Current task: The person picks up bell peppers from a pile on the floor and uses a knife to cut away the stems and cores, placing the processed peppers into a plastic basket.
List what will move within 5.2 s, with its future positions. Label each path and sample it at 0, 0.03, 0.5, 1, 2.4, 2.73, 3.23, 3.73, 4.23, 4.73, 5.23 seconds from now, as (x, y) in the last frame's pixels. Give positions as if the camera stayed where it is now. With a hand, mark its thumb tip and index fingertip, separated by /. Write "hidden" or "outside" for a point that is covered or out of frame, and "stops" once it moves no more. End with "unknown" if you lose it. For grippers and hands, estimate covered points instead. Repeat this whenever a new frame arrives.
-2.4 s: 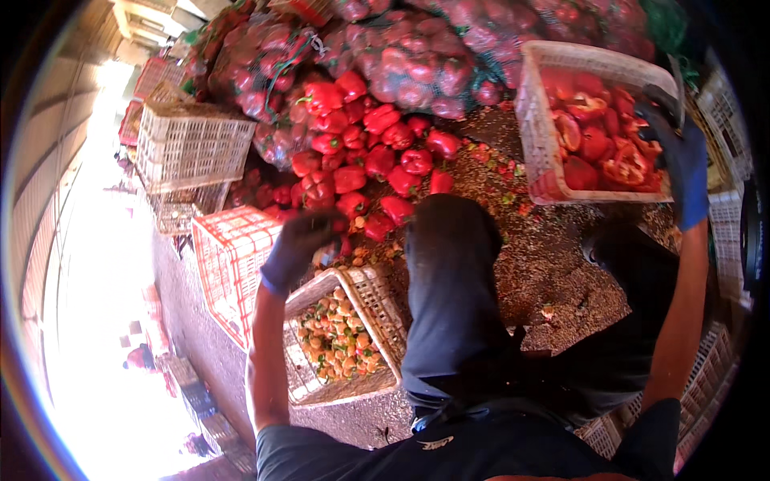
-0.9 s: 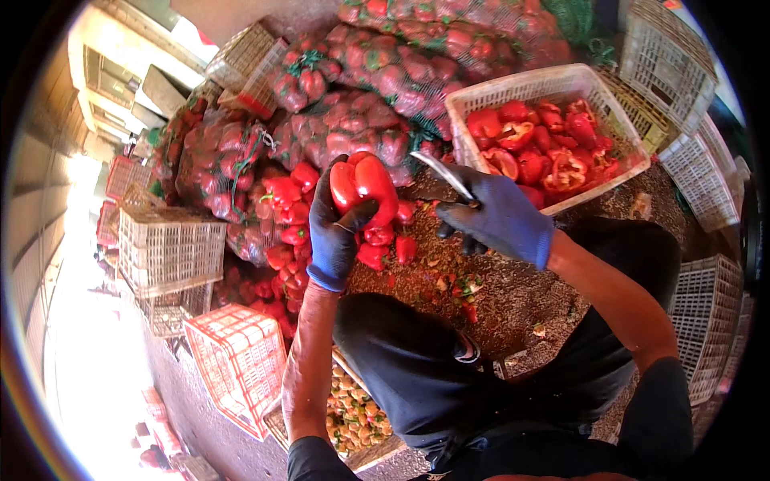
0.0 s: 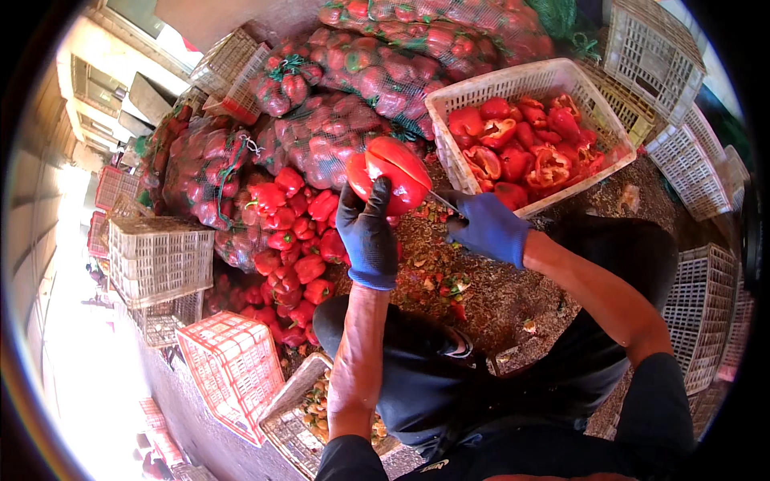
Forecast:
curved knife: (443, 202) (442, 203) (474, 150) (488, 155) (512, 127) (491, 145) (528, 108) (586, 80) (521, 96) (482, 155) (446, 158)
red bell pepper: (390, 176) (390, 176) (396, 182) (448, 200) (442, 189) (458, 198) (501, 141) hidden hidden hidden hidden
red bell pepper: (359, 258) (359, 258) (359, 258) (359, 258) (359, 258) (359, 258) (359, 258) (359, 258) (328, 269) (352, 252) (394, 165)
left hand: (382, 181)/(370, 162) (378, 182)/(368, 165) (371, 184)/(379, 164) (402, 192)/(422, 175) (444, 191)/(434, 170) (459, 218)/(432, 158) (373, 182)/(357, 162) (310, 370)/(307, 360) (343, 274)/(315, 270) (358, 260)/(350, 244) (395, 192)/(367, 135)
right hand: (453, 225)/(440, 191) (452, 227)/(439, 194) (449, 205)/(455, 151) (472, 187)/(470, 196) (490, 175)/(498, 111) (474, 189)/(466, 170) (523, 132)/(522, 106) (565, 100)/(569, 86) (502, 130)/(500, 120) (465, 186)/(465, 176) (433, 172)/(429, 159)

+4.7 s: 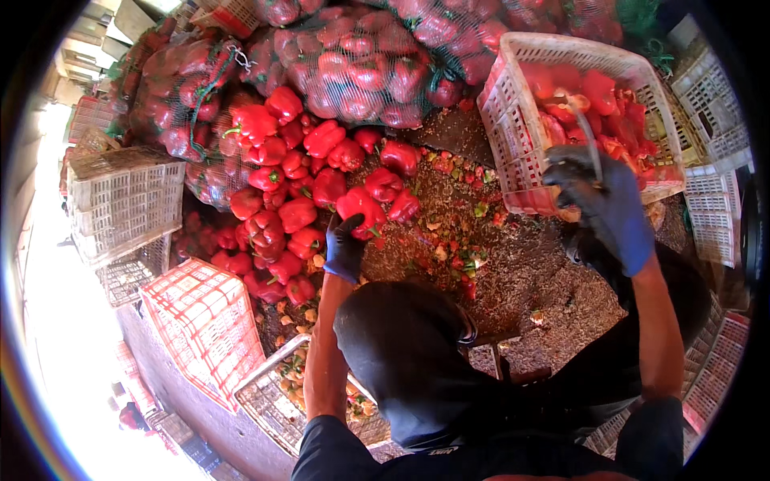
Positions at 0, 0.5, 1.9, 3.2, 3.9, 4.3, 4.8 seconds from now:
curved knife: (591, 144) (582, 143) (571, 153) (607, 149) (625, 152) (658, 143) (645, 142)
red bell pepper: (360, 212) (504, 123) (474, 132) (549, 174) (570, 181) (579, 127) (562, 174)
pepper core with stem: hidden hidden hidden (563, 207) (538, 185) (430, 95) (491, 198)
left hand: (362, 219)/(352, 194) (539, 187)/(479, 60) (457, 137)/(441, 84) (563, 242)/(549, 153) (545, 217)/(537, 158) (404, 107)/(422, 77) (519, 161)/(517, 155)
right hand: (562, 176)/(555, 158) (578, 165)/(545, 129) (565, 185)/(557, 164) (582, 185)/(574, 192) (597, 193)/(587, 190) (629, 161)/(624, 172) (615, 207)/(607, 186)

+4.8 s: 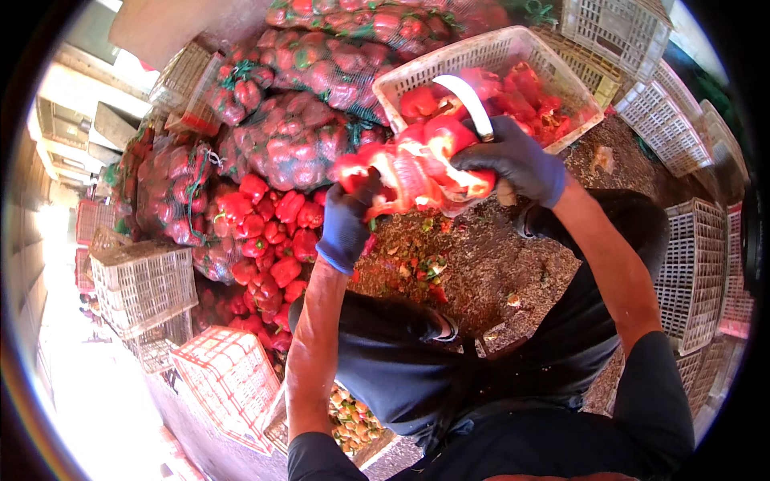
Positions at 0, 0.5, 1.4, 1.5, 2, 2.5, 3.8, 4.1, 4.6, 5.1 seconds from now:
curved knife: (470, 106) (495, 94) (497, 53) (484, 56) (451, 94) (381, 153) (394, 181) (402, 186) (426, 133) (451, 127)
red bell pepper: (415, 168) (459, 110) hidden hidden hidden hidden hidden hidden hidden hidden
red bell pepper: hidden hidden (321, 309) (321, 309) (334, 294) (353, 183) (361, 175) (343, 174) (398, 191) (400, 186)
pepper core with stem: (365, 207) (338, 148) hidden hidden hidden hidden hidden hidden hidden hidden
left hand: (372, 175)/(376, 172) (321, 141)/(336, 137) (289, 354)/(278, 341) (307, 320)/(287, 305) (342, 298)/(329, 283) (385, 236)/(310, 149) (376, 181)/(334, 162) (309, 176)/(310, 162) (381, 179)/(377, 168) (331, 170)/(372, 156)
right hand: (464, 170)/(455, 159) (468, 126)/(475, 130) (493, 84)/(471, 69) (483, 91)/(463, 72) (448, 122)/(437, 113) (371, 168)/(368, 174) (395, 201)/(412, 196) (404, 202)/(415, 201) (410, 182)/(412, 165) (424, 160)/(421, 167)

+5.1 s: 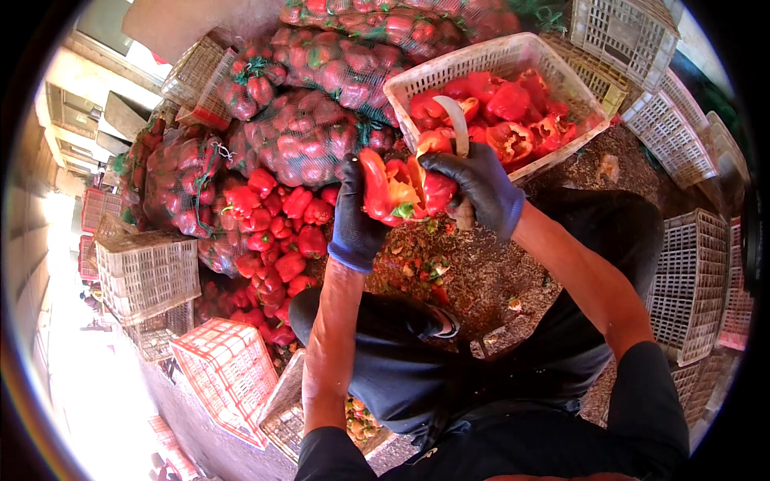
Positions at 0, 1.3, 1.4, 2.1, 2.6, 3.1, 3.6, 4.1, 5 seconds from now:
curved knife: (458, 127) (442, 148) (455, 123) (498, 100) (536, 58) (425, 108) (376, 126) (283, 166) (267, 232)
red bell pepper: (407, 183) (433, 200) (433, 186) (460, 132) hidden hidden hidden hidden hidden
pile of loose red bell peppers: (277, 236) (277, 236) (277, 236) (277, 236) (277, 236) (277, 236) (271, 257) (294, 248) (307, 258)
left hand: (340, 164)/(381, 153) (436, 210)/(409, 147) (425, 204)/(402, 143) (358, 171)/(332, 148) (306, 380)/(296, 362) (258, 283)/(260, 287) (332, 273)/(319, 271) (245, 280)/(251, 279) (284, 264)/(291, 259)
right hand: (431, 158)/(428, 165) (428, 192)/(428, 169) (436, 171)/(441, 165) (464, 127)/(470, 101) (513, 91)/(521, 68) (417, 136)/(420, 135) (373, 151)/(377, 153) (282, 187)/(290, 184) (272, 240)/(269, 226)

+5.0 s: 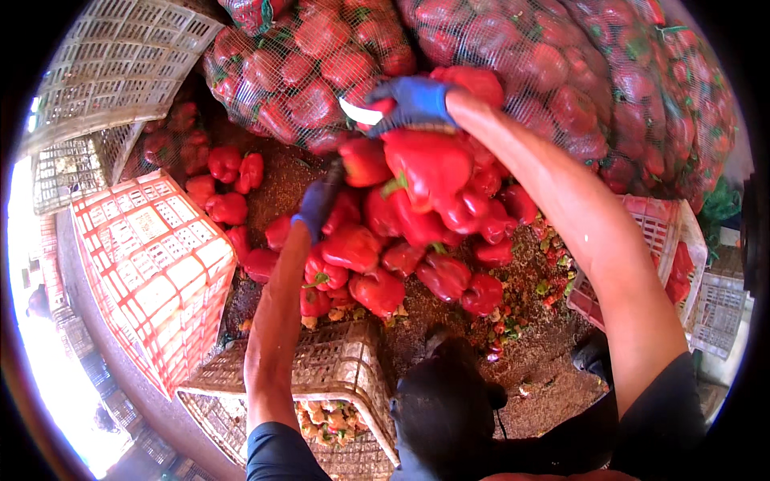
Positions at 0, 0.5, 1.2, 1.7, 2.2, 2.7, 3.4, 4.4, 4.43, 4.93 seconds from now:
curved knife: (365, 114) (473, 216) (536, 287) (703, 306) (670, 330) (698, 357) (669, 356) (688, 322) (688, 322) (725, 298)
red bell pepper: hidden hidden (399, 264) (686, 323) (674, 300) (675, 315) (694, 305) (667, 325) (666, 325) (654, 253)
pile of loose red bell peppers: (409, 216) (487, 278) (511, 313) (576, 360) stops
left hand: (335, 168)/(341, 162) (422, 287)/(418, 244) (395, 274)/(391, 260) (679, 342)/(696, 299) (676, 308)/(681, 282) (670, 328)/(681, 297) (700, 317)/(700, 285) (662, 338)/(656, 307) (661, 334)/(659, 303) (644, 281)/(650, 236)
right hand: (372, 140)/(368, 102) (471, 237)/(482, 201) (535, 266)/(534, 260) (675, 348)/(670, 323) (648, 356)/(670, 333) (682, 387)/(668, 378) (651, 391)/(634, 379) (663, 348)/(663, 331) (663, 350)/(663, 331) (704, 318)/(715, 305)

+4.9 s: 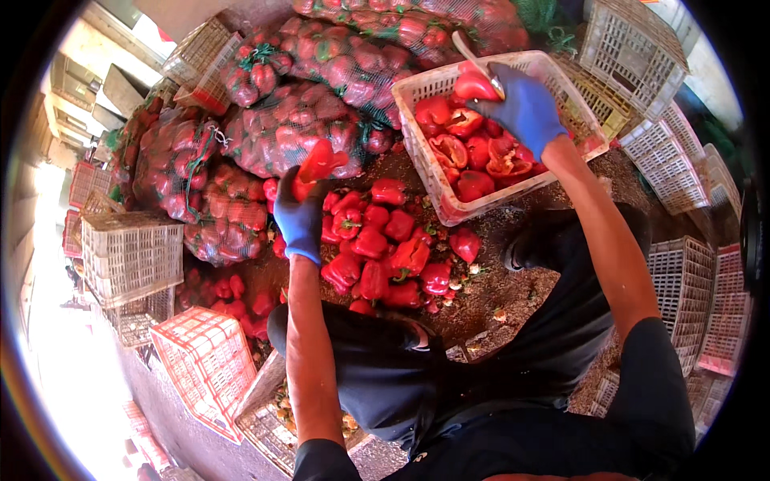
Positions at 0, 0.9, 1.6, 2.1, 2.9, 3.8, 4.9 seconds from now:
curved knife: (475, 63) (413, 160) (418, 133) (497, 82) (421, 142) (498, 78) (426, 157)
red bell pepper: (315, 168) (402, 203) (408, 173) (370, 169) (417, 201) hidden hidden
red bell pepper: hidden hidden hidden hidden hidden (373, 278) (348, 183)
left hand: (323, 183)/(305, 168) (366, 191)/(393, 184) (398, 178)/(385, 169) (385, 177)/(365, 154) (432, 209)/(407, 191) (240, 348)/(235, 341) (335, 196)/(340, 176)
right hand: (476, 105)/(484, 80) (429, 207)/(424, 171) (449, 155)/(447, 139) (499, 101)/(507, 83) (415, 192)/(416, 185) (503, 101)/(507, 83) (418, 173)/(420, 157)

